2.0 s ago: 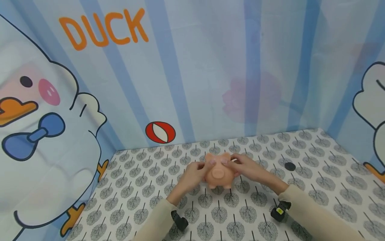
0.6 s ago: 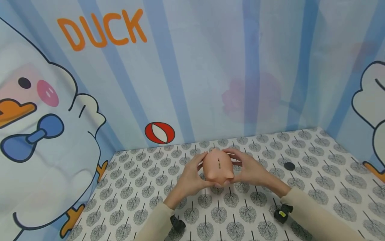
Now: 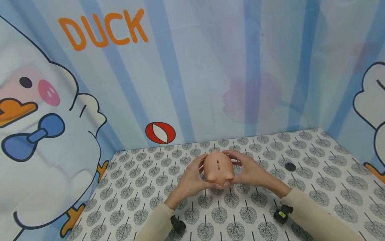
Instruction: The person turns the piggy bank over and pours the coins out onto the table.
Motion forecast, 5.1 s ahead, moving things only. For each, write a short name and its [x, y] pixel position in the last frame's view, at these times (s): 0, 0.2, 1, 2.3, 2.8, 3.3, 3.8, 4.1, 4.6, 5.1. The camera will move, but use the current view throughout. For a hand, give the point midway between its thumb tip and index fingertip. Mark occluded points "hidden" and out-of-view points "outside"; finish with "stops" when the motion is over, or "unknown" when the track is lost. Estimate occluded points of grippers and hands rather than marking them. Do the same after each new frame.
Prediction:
left hand: [213, 165] [212, 163] [212, 156] [214, 165] [211, 160] [209, 158] [213, 162] stops
right hand: [220, 164] [220, 162] [221, 153] [221, 164] [220, 155] [221, 154] [220, 162] stops

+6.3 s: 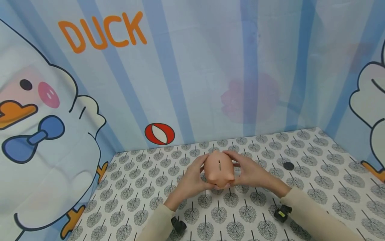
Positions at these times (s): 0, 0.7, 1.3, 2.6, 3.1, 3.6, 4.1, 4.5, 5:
left hand: [212, 165] [211, 167] [211, 164] [211, 163] [210, 158] [211, 157] [210, 160] [212, 164] [212, 165]
right hand: [220, 164] [220, 164] [220, 163] [221, 163] [222, 155] [221, 154] [221, 157] [220, 162] [223, 163]

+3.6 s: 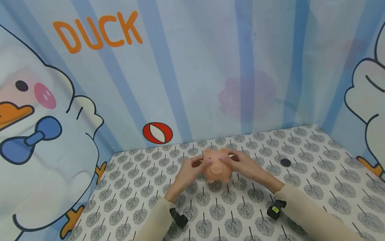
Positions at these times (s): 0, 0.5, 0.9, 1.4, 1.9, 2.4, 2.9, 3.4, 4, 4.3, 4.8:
left hand: [208, 155] [208, 158] [210, 162] [210, 163] [212, 164] [212, 164] [212, 162] [210, 161] [209, 162] stops
right hand: [219, 152] [219, 155] [218, 160] [220, 161] [220, 160] [221, 159] [222, 158] [218, 162] [217, 163] [217, 164] [215, 164]

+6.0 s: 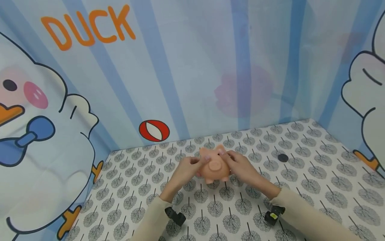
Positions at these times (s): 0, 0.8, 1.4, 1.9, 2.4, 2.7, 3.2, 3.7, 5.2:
right hand: [218, 151] [215, 161] [215, 159] [213, 159] [213, 152] [214, 153] [215, 153] [216, 155] [217, 151]

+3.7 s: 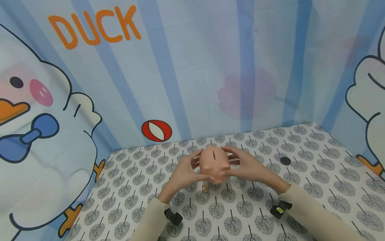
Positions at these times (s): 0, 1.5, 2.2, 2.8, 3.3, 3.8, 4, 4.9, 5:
right hand: [218, 157] [219, 153] [219, 162] [219, 165] [219, 162] [218, 161] [216, 158] [218, 157] [219, 155]

